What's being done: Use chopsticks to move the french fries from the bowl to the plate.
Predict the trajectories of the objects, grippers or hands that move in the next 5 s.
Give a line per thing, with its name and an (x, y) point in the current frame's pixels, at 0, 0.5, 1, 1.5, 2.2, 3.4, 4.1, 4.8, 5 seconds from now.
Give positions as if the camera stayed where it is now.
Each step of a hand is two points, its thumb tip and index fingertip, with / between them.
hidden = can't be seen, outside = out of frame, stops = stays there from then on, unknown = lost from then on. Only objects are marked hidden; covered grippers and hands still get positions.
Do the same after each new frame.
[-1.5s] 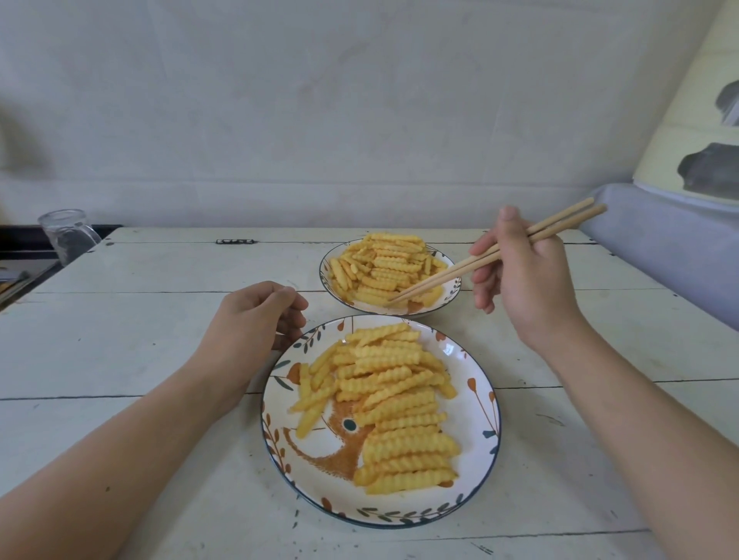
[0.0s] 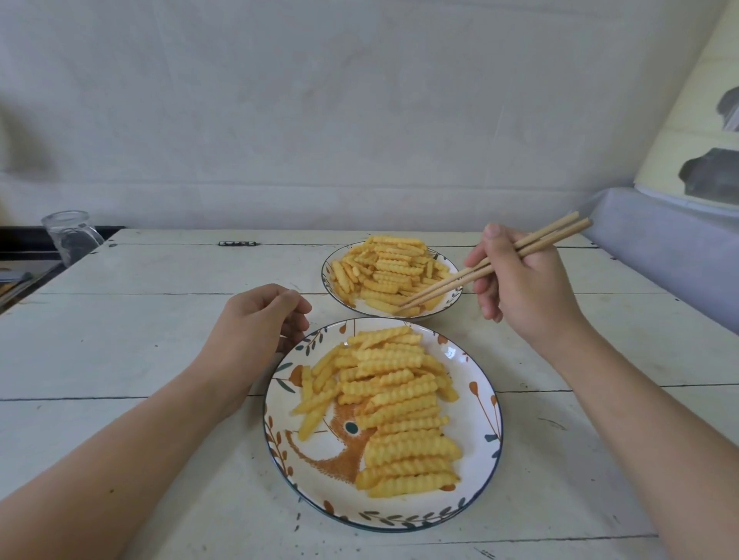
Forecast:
pair of wooden chopsticks: (494, 263) (540, 258) (562, 223) (487, 266) (540, 249) (495, 262) (446, 300) (478, 261) (436, 264)
crinkle-cut french fry: (393, 308) (414, 371) (408, 382) (408, 382) (408, 382) (408, 382) hidden hidden hidden
crinkle-cut french fry: hidden (383, 298) (383, 298) (384, 298) (402, 340) (400, 372) stops
long straight french fry: hidden hidden hidden hidden (391, 299) (395, 305) (335, 430) (338, 443) (338, 443)
right hand: (494, 223)/(473, 265) (553, 179)/(532, 249) (579, 173)/(553, 217) (477, 232)/(462, 270) (568, 174)/(538, 235) (492, 224)/(474, 264) (478, 212)/(439, 287) (483, 223)/(457, 253) (433, 234)/(413, 259)

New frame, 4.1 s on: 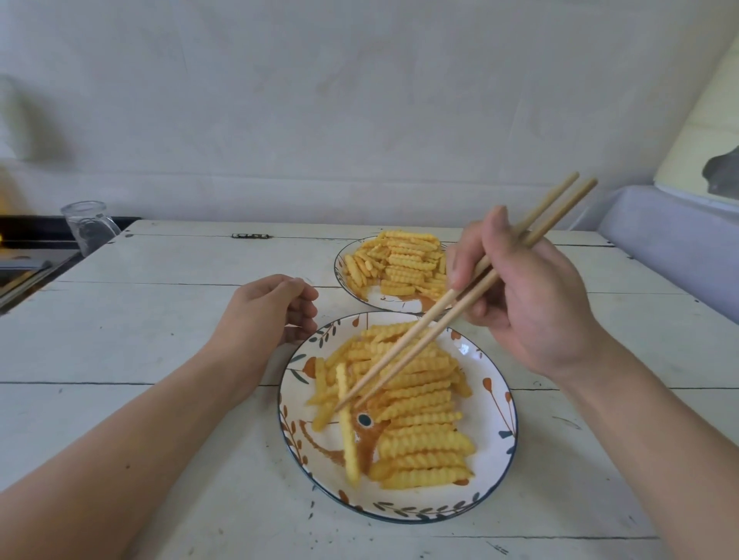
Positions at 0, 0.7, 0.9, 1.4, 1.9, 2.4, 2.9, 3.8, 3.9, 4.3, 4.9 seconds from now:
pair of wooden chopsticks: (465, 293) (495, 256) (452, 259) (402, 223) (516, 213) (511, 307) (495, 218) (591, 213) (629, 233) (622, 267) (424, 232)
long straight french fry: (348, 421) (350, 438) stops
long crinkle-cut french fry: hidden hidden (356, 270) (353, 269) (378, 262) (354, 421) (350, 430) stops
small french fry piece: hidden hidden hidden hidden hidden hidden (374, 270) (436, 304) (466, 337) (462, 388) (462, 388)
right hand: (501, 205)/(457, 281) (501, 218)/(474, 248) (449, 229)/(428, 253) (391, 186)/(393, 229) (552, 158)/(503, 209) (522, 215)/(485, 308) (492, 170)/(466, 223) (621, 135)/(579, 208) (652, 151)/(614, 226) (620, 198)/(606, 260) (417, 194)/(409, 235)

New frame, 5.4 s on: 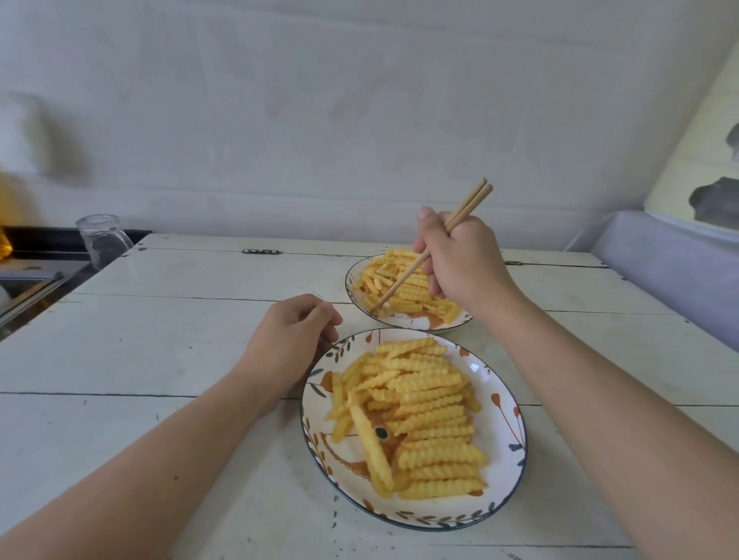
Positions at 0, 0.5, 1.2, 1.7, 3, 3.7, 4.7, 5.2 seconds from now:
pair of wooden chopsticks: (431, 247) (579, 235) (512, 263) (472, 281) (555, 266) (504, 285) (477, 305) (534, 279)
short french fry: (375, 305) (458, 333) (476, 428) stops
short french fry: hidden hidden (381, 306) (382, 305) (375, 427) (375, 427) hidden hidden
thick french fry: hidden hidden (409, 308) (409, 308) (409, 308) (411, 310) (348, 367) (346, 370)
right hand: (426, 205)/(420, 252) (594, 164)/(560, 232) (515, 223)/(494, 262) (472, 248)/(452, 282) (574, 209)/(547, 261) (499, 252)/(481, 284) (506, 246)/(470, 297) (534, 245)/(509, 275)

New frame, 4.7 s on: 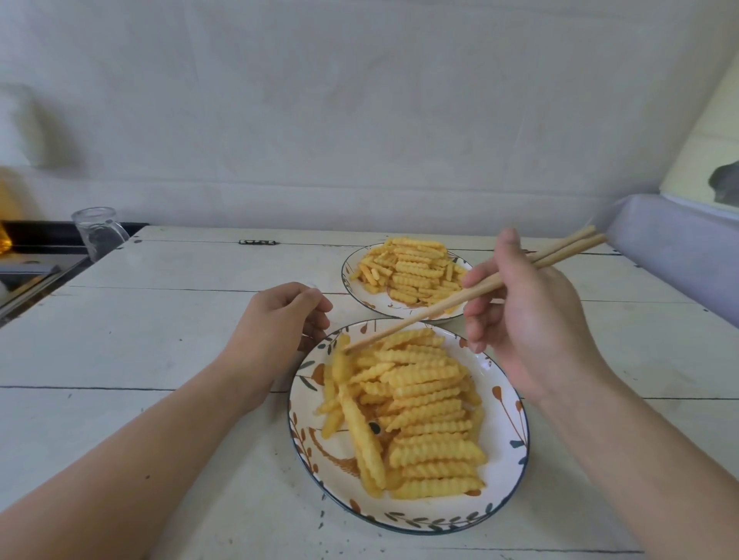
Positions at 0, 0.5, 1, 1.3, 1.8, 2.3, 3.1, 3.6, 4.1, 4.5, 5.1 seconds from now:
pair of wooden chopsticks: (476, 292) (538, 264) (502, 275) (514, 255) (502, 272) (528, 269) (463, 319) (591, 246) (501, 275) (519, 259) (507, 267)
short straight french fry: hidden (404, 297) (405, 305) (378, 293) (319, 383) stops
slightly curved french fry: hidden hidden hidden hidden hidden (434, 299) (308, 413) (319, 433) stops
right hand: (507, 227)/(467, 284) (538, 227)/(511, 260) (494, 243)/(475, 278) (558, 200)/(512, 250) (532, 207)/(486, 272) (526, 236)/(502, 266) (500, 233)/(457, 312) (598, 200)/(563, 244) (486, 246)/(473, 270) (520, 225)/(497, 257) (508, 232)/(482, 267)

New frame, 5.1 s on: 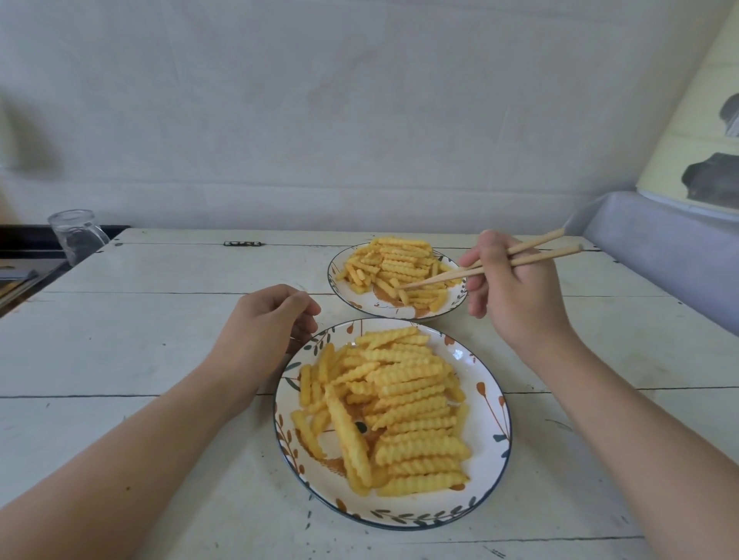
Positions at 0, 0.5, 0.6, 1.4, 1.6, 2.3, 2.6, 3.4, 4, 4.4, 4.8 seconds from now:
pair of wooden chopsticks: (488, 266) (555, 285) (553, 300) (488, 272) (495, 263) (568, 244) (492, 264) (502, 266) (584, 234) (678, 253) (622, 222)
crinkle-cut french fry: (400, 291) (419, 396) (427, 425) (418, 423) stops
straight french fry: hidden (388, 300) (388, 300) (388, 300) (389, 297) (337, 410) (337, 410) (337, 410) (337, 410) hidden hidden
thick straight french fry: hidden hidden hidden hidden hidden hidden hidden (424, 293) (423, 297) (476, 354) (471, 396)
right hand: (489, 231)/(465, 265) (568, 219)/(560, 268) (563, 243)/(550, 288) (484, 241)/(464, 270) (509, 225)/(478, 263) (582, 207)/(552, 237) (493, 233)/(469, 258) (502, 230)/(481, 263) (628, 173)/(570, 233) (707, 166)/(634, 257) (636, 161)/(594, 220)

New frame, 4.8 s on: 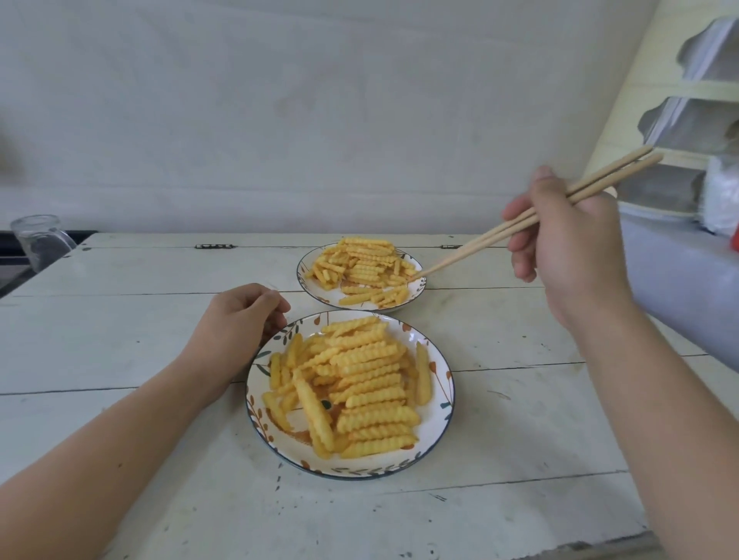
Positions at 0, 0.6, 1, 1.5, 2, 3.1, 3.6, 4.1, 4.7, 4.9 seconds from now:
pair of wooden chopsticks: (533, 218) (471, 251) (475, 250) (477, 256) (475, 251) (434, 263) (468, 260) (468, 257) (472, 251) (449, 273)
slim french fry: hidden (358, 296) (359, 291) (357, 291) (354, 287) (298, 414) stops
short crinkle-cut french fry: hidden hidden hidden hidden hidden hidden (386, 292) (375, 290) (364, 290) (324, 357)
right hand: (541, 169)/(512, 217) (479, 213)/(458, 246) (482, 215)/(461, 247) (481, 222)/(462, 253) (499, 206)/(471, 245) (466, 201)/(433, 255) (472, 226)/(453, 257) (476, 220)/(450, 257) (499, 205)/(462, 248) (488, 202)/(450, 260)

